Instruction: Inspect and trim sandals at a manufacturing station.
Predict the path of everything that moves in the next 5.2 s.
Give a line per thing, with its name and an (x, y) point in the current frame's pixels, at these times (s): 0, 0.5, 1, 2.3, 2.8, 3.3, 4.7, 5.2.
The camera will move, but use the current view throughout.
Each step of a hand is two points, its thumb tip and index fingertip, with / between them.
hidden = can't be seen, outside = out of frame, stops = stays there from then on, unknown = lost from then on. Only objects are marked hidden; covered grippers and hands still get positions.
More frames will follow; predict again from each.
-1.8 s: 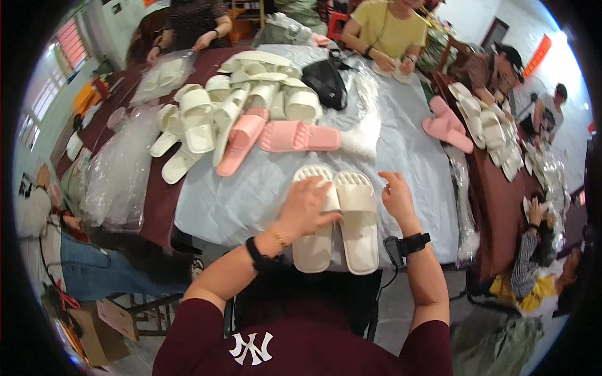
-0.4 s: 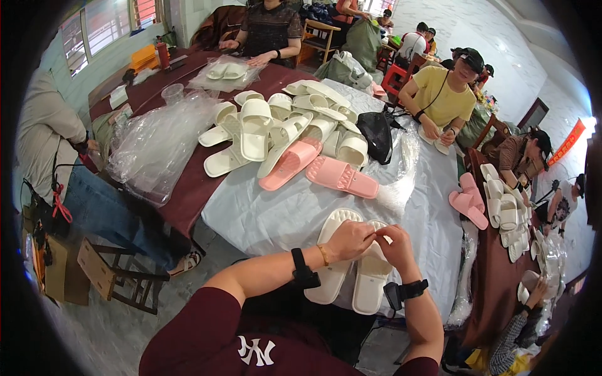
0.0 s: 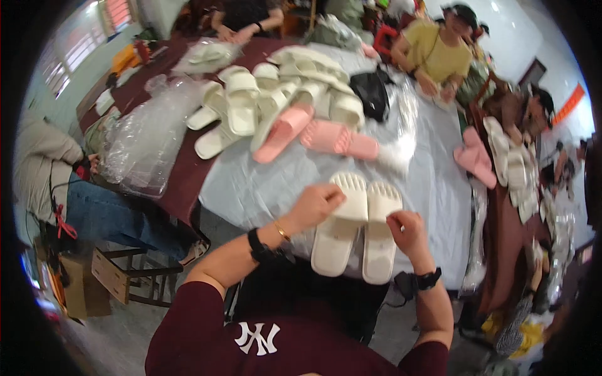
thin plastic tag fastener: (367, 208) (351, 226) (337, 203) (382, 216) (363, 219) (372, 217) (372, 223) (362, 224)
left hand: (342, 199)/(339, 200) (323, 188)/(323, 189) (328, 177)/(322, 176) (386, 190)/(382, 189) (382, 192)/(376, 191) stops
right hand: (389, 222)/(391, 222) (375, 268)/(376, 270) (348, 227)/(347, 230) (382, 249)/(380, 245) (347, 252)/(347, 249) (367, 243)/(369, 240) (361, 261)/(362, 260) (345, 261)/(346, 261)

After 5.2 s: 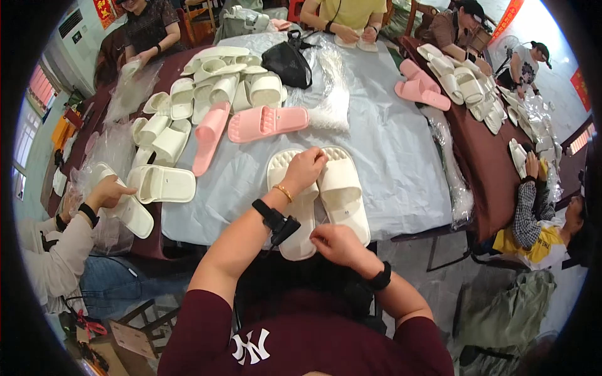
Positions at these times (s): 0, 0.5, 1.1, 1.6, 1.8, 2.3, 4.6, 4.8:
thin plastic tag fastener: (319, 197) (331, 178) (324, 199) (332, 193) (335, 181) (331, 175) hidden hidden
right hand: (315, 240)/(316, 239) (338, 207)/(338, 205) (326, 239)/(327, 236) (341, 232)/(343, 230) (345, 212)/(345, 211) (337, 201)/(339, 201) (374, 116)/(370, 109) (328, 163)/(326, 161)

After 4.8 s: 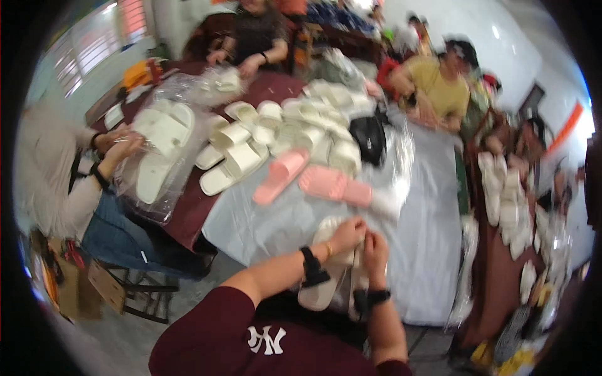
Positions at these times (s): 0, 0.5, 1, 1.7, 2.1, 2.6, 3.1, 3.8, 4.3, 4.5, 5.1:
thin plastic tag fastener: hidden (375, 228) (369, 226) (370, 229) (371, 228) (362, 230) (367, 229) (373, 232) (371, 231) (370, 232) hidden
right hand: (367, 235)/(366, 232) (374, 229)/(373, 226) (373, 231)/(372, 229) (375, 232)/(373, 231) (376, 233)/(374, 232) (370, 232)/(369, 231) (371, 234)/(370, 232) (374, 235)/(373, 235) (373, 233)/(372, 232) (371, 235)/(371, 234) (393, 235)/(396, 231)

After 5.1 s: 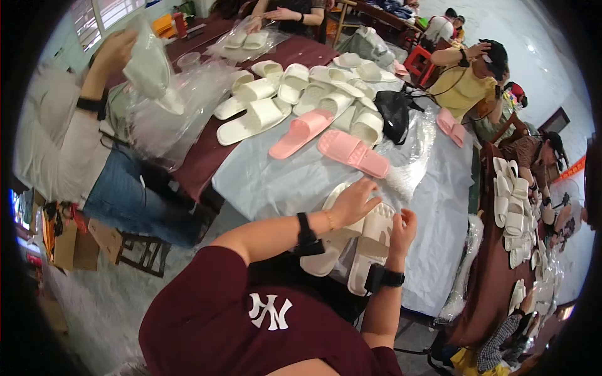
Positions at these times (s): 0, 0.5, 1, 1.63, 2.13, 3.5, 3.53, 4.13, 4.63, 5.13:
cream slide sandal: (333, 231) (326, 225) (319, 207) (295, 132) (274, 91) stops
cream slide sandal: (372, 248) (362, 248) (342, 242) (309, 165) (297, 109) stops
cream slide sandal: (514, 213) (514, 213) (514, 213) (514, 213) (514, 213) (514, 213) (514, 213) (514, 213) (511, 209) (506, 239)
cream slide sandal: hidden hidden hidden hidden hidden hidden hidden hidden (507, 223) (501, 262)
left hand: (375, 199)/(370, 195) (353, 240)/(337, 235) (339, 226)/(334, 222) (300, 140)/(302, 135) (363, 155)/(368, 149) (387, 234)/(394, 235) (387, 237)/(394, 239) (306, 176)/(309, 178) (302, 196)/(303, 198) (312, 206)/(314, 208)
right hand: (397, 215)/(401, 212) (385, 239)/(382, 238) (375, 243)/(366, 248) (375, 245)/(367, 249) (329, 230)/(329, 215) (313, 237)/(313, 235) (315, 237)/(315, 236) (498, 237)/(501, 242) (501, 230)/(500, 237) (497, 283)/(495, 281)

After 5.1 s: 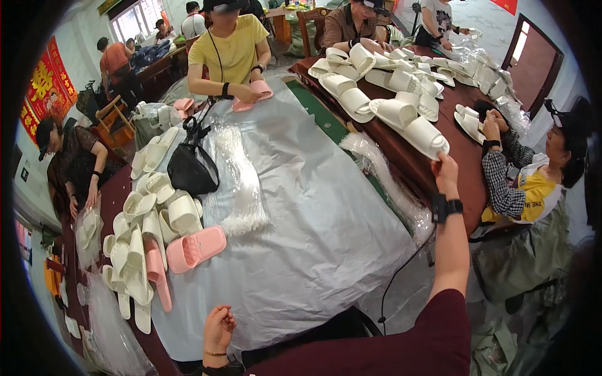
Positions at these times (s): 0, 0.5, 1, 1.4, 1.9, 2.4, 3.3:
cream slide sandal: (400, 118) (278, 287) (274, 292) (276, 293) (271, 285) (259, 297) (245, 298)
cream slide sandal: (421, 135) (317, 272) (316, 280) (319, 281) (316, 269) (304, 274) (285, 269)
nested pair of cream sandals: (346, 97) (346, 97) (347, 98) (347, 105) (350, 217) (342, 229) (342, 229)
left hand: (223, 309)/(227, 307) (236, 298)/(248, 291) (249, 307)/(248, 300) (249, 307)/(250, 302) (245, 296)/(246, 288) (233, 309)/(233, 299) (232, 294)/(230, 284)
right hand: (440, 152)/(437, 152) (358, 258)/(354, 259) (364, 119)/(361, 120) (368, 126)/(367, 125) (386, 240)/(389, 233) (334, 269)/(334, 273) (322, 283)/(323, 270)

